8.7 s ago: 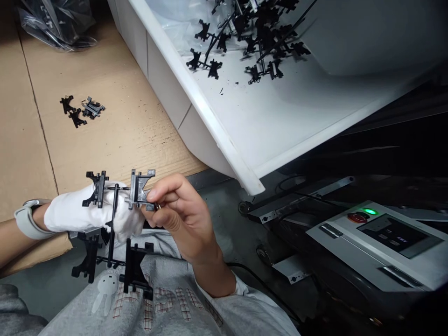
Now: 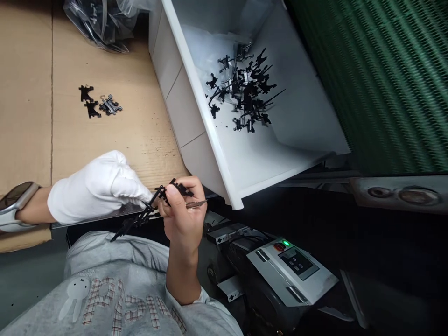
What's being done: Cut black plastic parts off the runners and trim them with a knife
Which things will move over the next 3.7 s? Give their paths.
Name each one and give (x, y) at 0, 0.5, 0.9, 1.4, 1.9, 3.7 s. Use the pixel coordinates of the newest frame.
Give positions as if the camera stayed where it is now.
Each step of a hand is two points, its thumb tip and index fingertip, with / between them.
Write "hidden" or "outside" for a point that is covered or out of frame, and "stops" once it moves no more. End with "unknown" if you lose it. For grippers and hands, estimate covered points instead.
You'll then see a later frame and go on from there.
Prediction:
black plastic runner: (148, 207) (138, 162) (141, 172) (144, 200) (140, 187) hidden
black plastic bracket: (133, 188) (145, 188) (155, 190) (185, 180) hidden hidden
black plastic bracket: (108, 165) (110, 179) (121, 200) (142, 222) (167, 176) hidden
black plastic bracket: (162, 194) (181, 199) hidden hidden hidden hidden
black plastic bracket: (182, 189) (177, 205) hidden hidden hidden hidden
slim trimming knife: (178, 209) (170, 220) (158, 221) (178, 209) (166, 212) (178, 174)
left hand: (148, 191)/(148, 200) (131, 161)/(129, 163) (136, 168)/(135, 176) (144, 195)/(145, 204) (136, 179)/(138, 190) (100, 103)/(105, 102)
right hand: (166, 181)/(171, 193) (170, 187)/(176, 196) (138, 194)/(153, 196) (166, 179)/(178, 187) (161, 176)/(162, 185) (160, 172)/(168, 151)

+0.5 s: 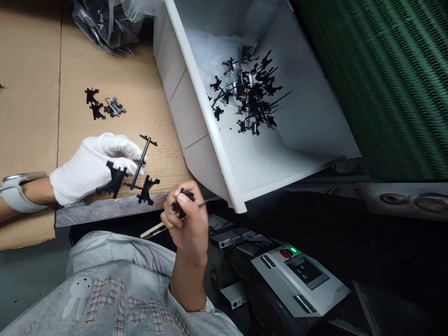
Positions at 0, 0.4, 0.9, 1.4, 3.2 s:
black plastic runner: (141, 163) (144, 173) (146, 201) (142, 188) hidden
black plastic bracket: (147, 189) (157, 192) (187, 182) hidden hidden
black plastic bracket: (113, 179) (123, 200) (144, 223) (170, 177) hidden
slim trimming knife: (171, 221) (160, 222) (180, 211) (168, 213) (181, 176)
left hand: (134, 162)/(132, 164) (139, 169)/(137, 177) (146, 196)/(147, 205) (139, 180)/(141, 191) (105, 105)/(110, 104)
right hand: (173, 188)/(178, 198) (140, 195)/(155, 197) (168, 180)/(180, 189) (164, 178)/(164, 187) (163, 173)/(171, 153)

